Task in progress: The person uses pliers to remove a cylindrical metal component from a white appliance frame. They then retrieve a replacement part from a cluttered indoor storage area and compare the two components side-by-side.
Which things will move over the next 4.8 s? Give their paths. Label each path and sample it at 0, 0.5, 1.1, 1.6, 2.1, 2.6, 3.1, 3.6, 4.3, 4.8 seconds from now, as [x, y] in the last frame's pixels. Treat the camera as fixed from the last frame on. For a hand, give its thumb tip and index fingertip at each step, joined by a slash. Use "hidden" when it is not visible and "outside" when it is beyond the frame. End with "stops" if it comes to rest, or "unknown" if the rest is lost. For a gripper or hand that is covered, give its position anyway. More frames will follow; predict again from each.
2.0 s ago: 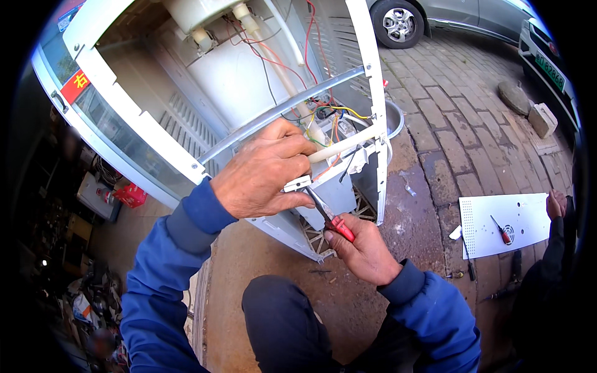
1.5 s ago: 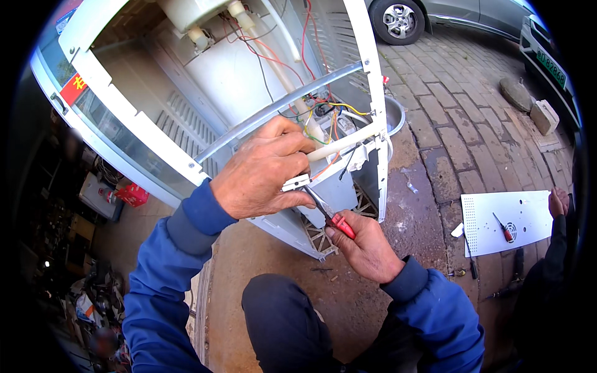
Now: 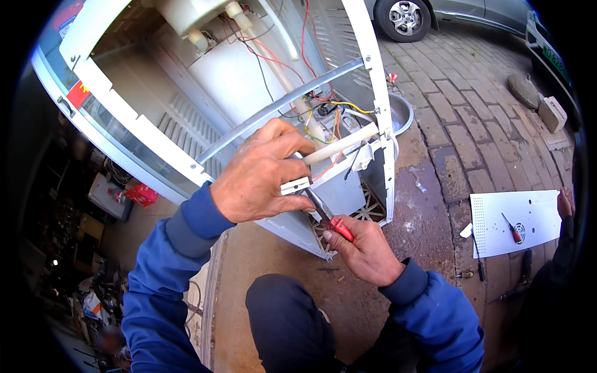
right hand: [327, 233]/[330, 234] [324, 237]/[328, 238] [332, 228]/[340, 227] [334, 234]/[335, 231] [333, 234]/[333, 232] [327, 233]/[329, 231] [327, 232]/[334, 235] [332, 236]/[338, 239] [319, 231]/[324, 229] [318, 231]/[326, 232]

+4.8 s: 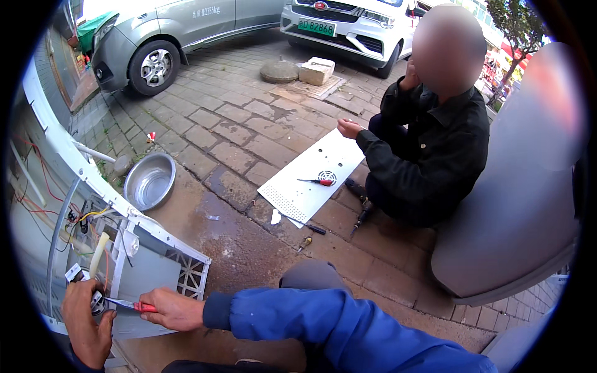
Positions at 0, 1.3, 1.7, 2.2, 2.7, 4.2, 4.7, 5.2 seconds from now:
red-handled needle-nose pliers: [136, 306] [148, 309] [149, 310] [148, 308] [145, 314] stops
left hand: [107, 316]/[97, 292] [119, 310]/[104, 291] [117, 311]/[104, 291] [115, 313]/[101, 280] [114, 310]/[99, 282] [119, 314]/[101, 284] [120, 314]/[102, 288] [119, 315]/[103, 289]
right hand: [144, 316]/[151, 313] [150, 320]/[155, 319] [152, 321]/[157, 320] [150, 319]/[156, 322] [151, 328]/[147, 325] [149, 328]/[143, 327] [148, 328]/[146, 331] [146, 327]/[151, 330]

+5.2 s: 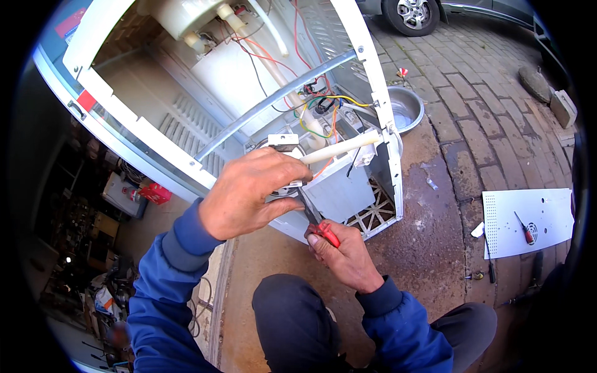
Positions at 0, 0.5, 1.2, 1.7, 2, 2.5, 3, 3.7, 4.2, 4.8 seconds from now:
red-handled needle-nose pliers: [318, 225] [320, 224] [378, 242] [424, 197] [398, 160] [349, 158] [371, 180] [359, 188] [356, 192] [354, 194]
steel cylindrical tank with short hose: [285, 163] [285, 164] [285, 172] [291, 180] [266, 177] [271, 184] stops
left hand: [297, 210]/[307, 178] [297, 207]/[303, 182] [300, 208]/[313, 191] [299, 204]/[290, 157] [300, 212]/[302, 204] [277, 253]/[280, 227] [284, 200]/[308, 186] [300, 204]/[311, 178] [295, 204]/[313, 182] [296, 203]/[314, 175]
right hand: [310, 237]/[309, 241] [310, 236]/[313, 238] [381, 255]/[386, 253] [410, 211]/[410, 190] [370, 187]/[385, 166] [338, 179]/[343, 159] [387, 194]/[378, 168] [386, 198]/[378, 172] [378, 216]/[371, 187] [372, 215]/[363, 186]

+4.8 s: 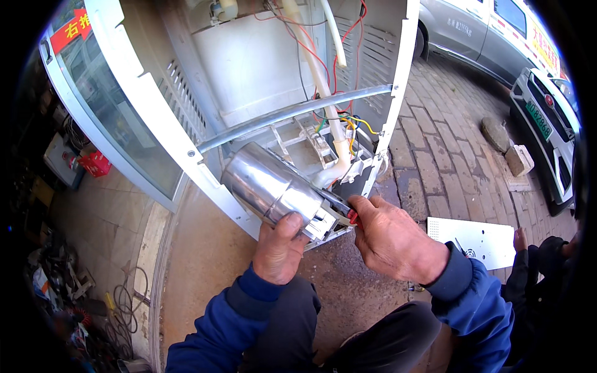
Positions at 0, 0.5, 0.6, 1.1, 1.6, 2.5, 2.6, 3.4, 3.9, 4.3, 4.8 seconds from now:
red-handled needle-nose pliers: [347, 211] [340, 218] [341, 219] [343, 210] [343, 214] [344, 222] [345, 219] [338, 226] [338, 222] [331, 220] [333, 224]
left hand: [297, 215]/[303, 184] [294, 216]/[299, 193] [295, 216]/[300, 193] [285, 214]/[295, 193] [294, 217]/[303, 181] [289, 220]/[301, 193] [293, 221]/[304, 191] [289, 221]/[299, 197] [273, 219]/[296, 189] [269, 219]/[291, 189] [270, 215]/[294, 193]
right hand: [364, 232]/[355, 204] [348, 241]/[347, 213] [348, 241]/[347, 213] [362, 230]/[357, 195] [361, 236]/[354, 198] [354, 244]/[347, 210] [354, 238]/[347, 205] [343, 248]/[341, 212] [352, 247]/[345, 208] [344, 248]/[342, 207] [339, 247]/[338, 210]

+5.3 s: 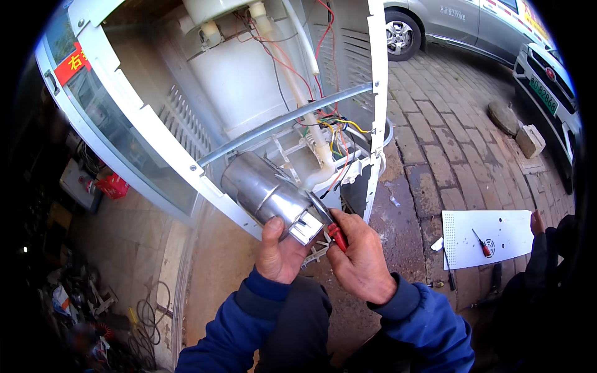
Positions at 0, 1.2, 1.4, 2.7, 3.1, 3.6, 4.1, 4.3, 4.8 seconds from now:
red-handled needle-nose pliers: [331, 226] [350, 214] [347, 212] [417, 260] hidden hidden hidden hidden hidden
steel cylindrical tank with short hose: [266, 195] [282, 193] [283, 193] [279, 193] [275, 197] [278, 197] [281, 217] [283, 223] [315, 219]
long translucent hose with elbow: [298, 93] [298, 93] [298, 93] [298, 93] [298, 93] [308, 99] [294, 85] stops
left hand: [276, 220]/[297, 201] [319, 214]/[312, 197] [320, 213]/[312, 196] [297, 219]/[300, 195] [300, 223]/[299, 199] [303, 223]/[302, 196] [302, 264]/[308, 207] [295, 271]/[311, 204] [304, 271]/[340, 192]
right hand: [332, 247]/[333, 212] [353, 230]/[355, 222] [350, 229]/[354, 223] [418, 273]/[415, 266] [385, 200]/[388, 201] [323, 171]/[322, 180] [367, 187]/[365, 183] [358, 245]/[359, 231] [367, 269]/[369, 264]

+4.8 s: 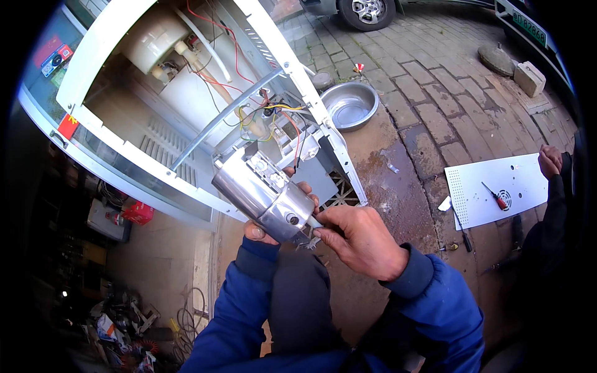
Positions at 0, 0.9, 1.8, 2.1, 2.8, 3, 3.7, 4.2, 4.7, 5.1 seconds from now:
steel cylindrical tank with short hose: [264, 194] [346, 136] [433, 87] [438, 79] [432, 75] [432, 77] [413, 122] [386, 178] [327, 179] [349, 187]
left hand: [258, 239]/[289, 167] [354, 181]/[363, 116] [436, 104]/[437, 85] [439, 93]/[438, 78] [433, 90]/[432, 77] [432, 90]/[431, 78] [399, 127]/[413, 121] [377, 184]/[391, 170] [317, 189]/[330, 161] [335, 192]/[354, 175]
right hand: [320, 234]/[326, 229] [401, 171]/[402, 163] [459, 140]/[467, 120] [460, 142]/[482, 114] [445, 144]/[482, 113] [446, 145]/[482, 114] [487, 195]/[494, 184] [415, 222]/[418, 223] [445, 295]/[455, 289] [449, 294]/[454, 289]

